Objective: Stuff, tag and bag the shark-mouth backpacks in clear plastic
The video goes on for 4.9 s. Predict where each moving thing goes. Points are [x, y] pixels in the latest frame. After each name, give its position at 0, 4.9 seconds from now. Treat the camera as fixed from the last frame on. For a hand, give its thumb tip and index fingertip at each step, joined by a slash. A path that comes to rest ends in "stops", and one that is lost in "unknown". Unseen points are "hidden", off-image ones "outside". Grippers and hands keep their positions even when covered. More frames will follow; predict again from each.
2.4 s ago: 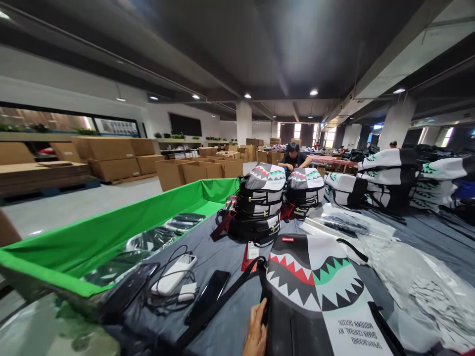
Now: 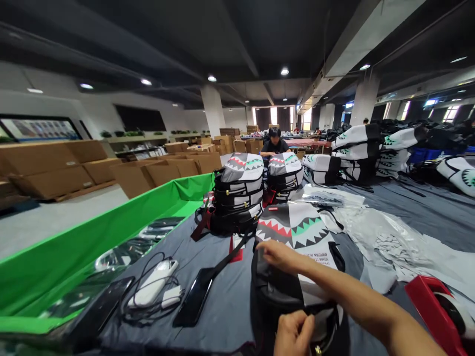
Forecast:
left hand: [311, 314]/[300, 341] outside/[340, 333]
right hand: [270, 258]/[261, 253] [370, 302]/[365, 298]

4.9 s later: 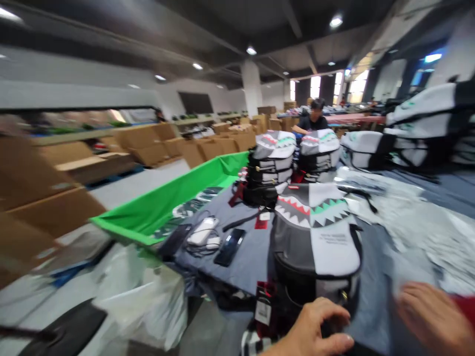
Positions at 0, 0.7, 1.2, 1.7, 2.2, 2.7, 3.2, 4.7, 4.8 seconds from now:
translucent white wrapping sheet: [412, 272] [344, 345] [321, 350] [299, 320] [308, 321] [326, 342] [329, 312] [317, 318] [317, 318]
left hand: [353, 349]/[350, 318] outside [306, 343]/[317, 355] [282, 281]/[282, 294] [304, 305]/[308, 303] [308, 316]/[308, 310] [303, 307]/[311, 309] [297, 311]/[298, 307] [300, 313]/[298, 307]
right hand: [396, 304]/[390, 298] [345, 344]/[327, 308] [332, 346]/[327, 335] [317, 306]/[314, 296] [320, 307]/[312, 297] [341, 333]/[343, 326] [349, 294]/[351, 303] [340, 315]/[342, 323] [339, 316]/[344, 324]

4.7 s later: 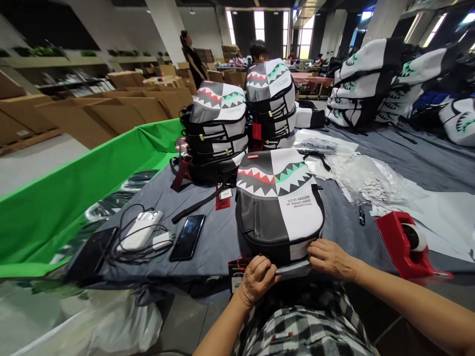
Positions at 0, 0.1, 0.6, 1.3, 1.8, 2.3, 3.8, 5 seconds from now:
black and white shark-mouth backpack: [278, 206] [278, 206] [279, 199] [284, 188] [279, 196] [280, 203] stops
translucent white wrapping sheet: [292, 269] [292, 269] [286, 264] [302, 229] [290, 243] [288, 259] [304, 260] [297, 272]
left hand: [275, 270]/[275, 267] [277, 271]/[275, 267] [274, 261]/[268, 259] [288, 229]/[273, 232] [262, 244]/[266, 255] [264, 260]/[271, 265] [291, 273]/[289, 272] [278, 290]/[279, 288]
right hand: [311, 260]/[312, 263] [310, 261]/[313, 263] [310, 261]/[309, 249] [325, 219]/[325, 224] [316, 236]/[316, 246] [310, 252]/[303, 258] [313, 251]/[314, 252] [318, 262]/[317, 264]

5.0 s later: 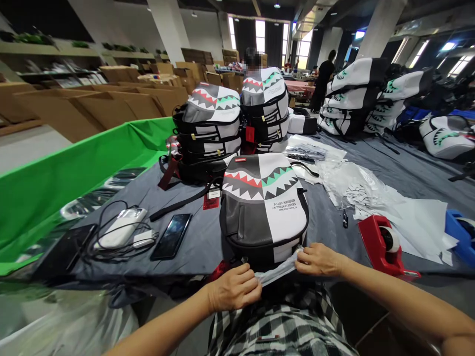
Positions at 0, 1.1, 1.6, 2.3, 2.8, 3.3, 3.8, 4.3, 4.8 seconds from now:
translucent white wrapping sheet: [278, 271] [293, 263] [267, 267] [298, 252] [303, 256] [302, 255] [302, 258] [303, 243] [299, 246]
left hand: [257, 288]/[259, 287] [285, 277]/[278, 282] [238, 261]/[251, 264] [305, 243]/[298, 270] [299, 265]/[295, 276] [292, 268]/[292, 276] [287, 268]/[288, 274] [297, 254]/[296, 263] [294, 255]/[292, 256]
right hand: [299, 262]/[298, 264] [303, 252]/[303, 249] [285, 264]/[280, 263] [301, 249]/[294, 246] [305, 247]/[306, 246] unknown

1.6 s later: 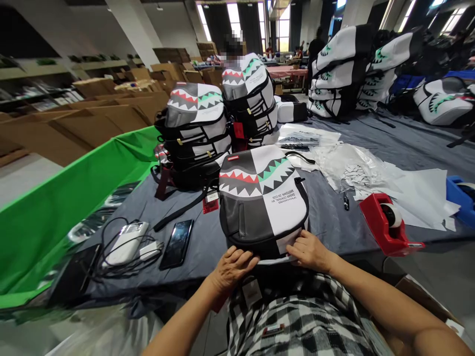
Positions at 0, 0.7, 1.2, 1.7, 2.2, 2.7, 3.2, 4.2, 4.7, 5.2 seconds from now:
translucent white wrapping sheet: [273, 260] [304, 241] [308, 245] [306, 244] [306, 247] [308, 232] [306, 235] [305, 242] [307, 237] [306, 238]
left hand: [244, 259]/[257, 259] [307, 232]/[304, 258] [304, 254]/[302, 265] [298, 258]/[299, 265] [293, 258]/[295, 263] [301, 243]/[301, 252] [298, 245]/[297, 246] [313, 272]/[298, 255] [301, 248]/[297, 256] [296, 249]/[293, 245]
right hand: [291, 255]/[286, 254] [304, 238]/[298, 236] [308, 236]/[309, 234] unknown

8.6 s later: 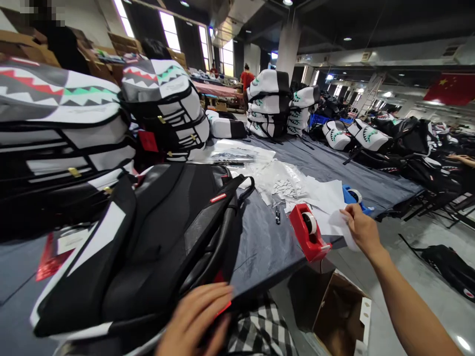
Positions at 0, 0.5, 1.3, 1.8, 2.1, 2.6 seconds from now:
translucent white wrapping sheet: [344, 225] [267, 319] [265, 337] [295, 319] [256, 286] [212, 291]
red and black barcode hang tags: hidden hidden hidden outside outside [224, 325]
right hand: [338, 211]/[342, 216] [270, 310]/[275, 300] [256, 317]/[267, 323] [301, 275]/[303, 286] [257, 276]/[254, 279] [202, 293]/[215, 286]

